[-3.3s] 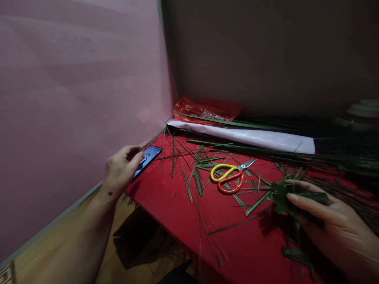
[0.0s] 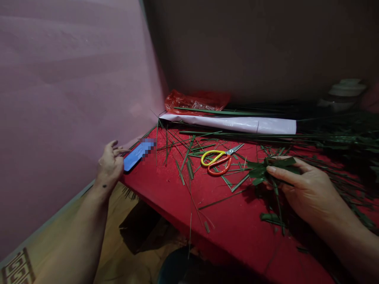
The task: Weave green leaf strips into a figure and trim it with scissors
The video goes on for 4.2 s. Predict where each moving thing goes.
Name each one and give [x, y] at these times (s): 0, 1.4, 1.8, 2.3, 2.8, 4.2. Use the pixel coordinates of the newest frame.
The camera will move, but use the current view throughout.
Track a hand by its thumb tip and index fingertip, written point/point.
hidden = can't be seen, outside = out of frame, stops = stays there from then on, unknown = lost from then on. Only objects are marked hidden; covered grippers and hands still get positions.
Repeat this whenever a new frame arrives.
left hand: [121, 156]/[118, 140] [114, 168]/[113, 149] [116, 168]/[115, 150] [122, 168]/[122, 149] [121, 167]/[121, 147] [277, 159]/[265, 157]
right hand: [273, 163]/[277, 162] [273, 173]/[273, 168] [277, 172]/[276, 167] [277, 172]/[273, 170] [275, 169]/[274, 169] [279, 164]/[280, 162]

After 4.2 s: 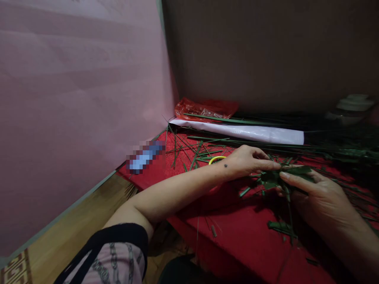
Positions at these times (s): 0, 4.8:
woven green leaf figure: [278, 177] [269, 163]

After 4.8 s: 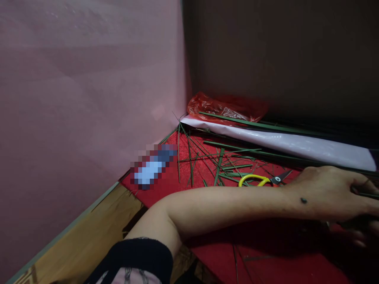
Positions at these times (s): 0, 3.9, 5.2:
woven green leaf figure: [362, 211] outside outside
left hand: outside outside/[375, 201] outside/[370, 191]

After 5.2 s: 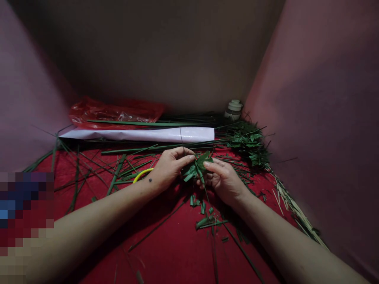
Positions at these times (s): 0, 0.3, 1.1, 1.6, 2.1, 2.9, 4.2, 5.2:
left hand: [196, 157]/[196, 158] [196, 156]/[195, 158] [191, 152]/[194, 160] [190, 150]/[190, 162] [190, 150]/[188, 162] [191, 150]/[190, 162] [198, 164]/[196, 155] [199, 169]/[199, 158]
right hand: [204, 164]/[200, 164] [198, 176]/[198, 166] [197, 180]/[196, 168] [199, 179]/[197, 168] [200, 180]/[198, 170] [197, 174]/[197, 170] [202, 166]/[199, 165] [199, 174]/[199, 163]

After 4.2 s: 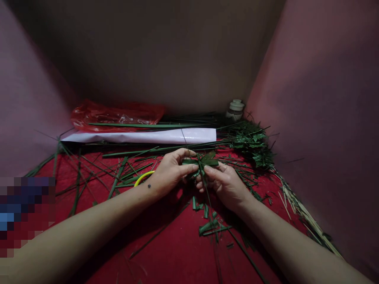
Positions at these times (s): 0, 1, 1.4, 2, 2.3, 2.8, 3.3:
woven green leaf figure: [202, 163] [203, 167] [203, 167] [205, 167] [210, 168] [212, 167] [214, 168]
red and yellow scissors: [147, 177] [147, 177] [147, 177] [147, 177] [147, 177] [159, 174] [158, 190]
left hand: [200, 166]/[199, 157] [202, 172]/[201, 160] [202, 173]/[202, 161] [205, 172]/[202, 164] [191, 155]/[191, 154] [153, 185]/[151, 182] [159, 195]/[147, 200]
right hand: [205, 168]/[201, 168] [202, 176]/[201, 166] [204, 173]/[201, 166] [208, 170]/[206, 160] [211, 169]/[211, 162] [216, 167]/[217, 162] [218, 169]/[216, 162]

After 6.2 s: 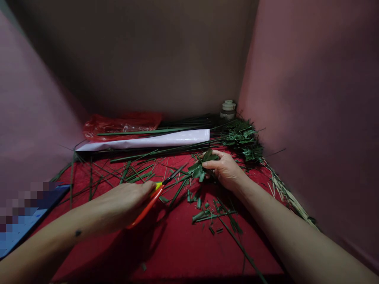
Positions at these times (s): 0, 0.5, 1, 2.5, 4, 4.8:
woven green leaf figure: [202, 166] [203, 163] [203, 163] [211, 151] [201, 159] [203, 159]
red and yellow scissors: hidden hidden [177, 185] [194, 165] [172, 157] [174, 157]
right hand: [203, 166]/[201, 158] [202, 166]/[201, 157] [201, 166]/[201, 158] [215, 151]/[220, 141] [200, 162]/[196, 151] [204, 159]/[201, 155]

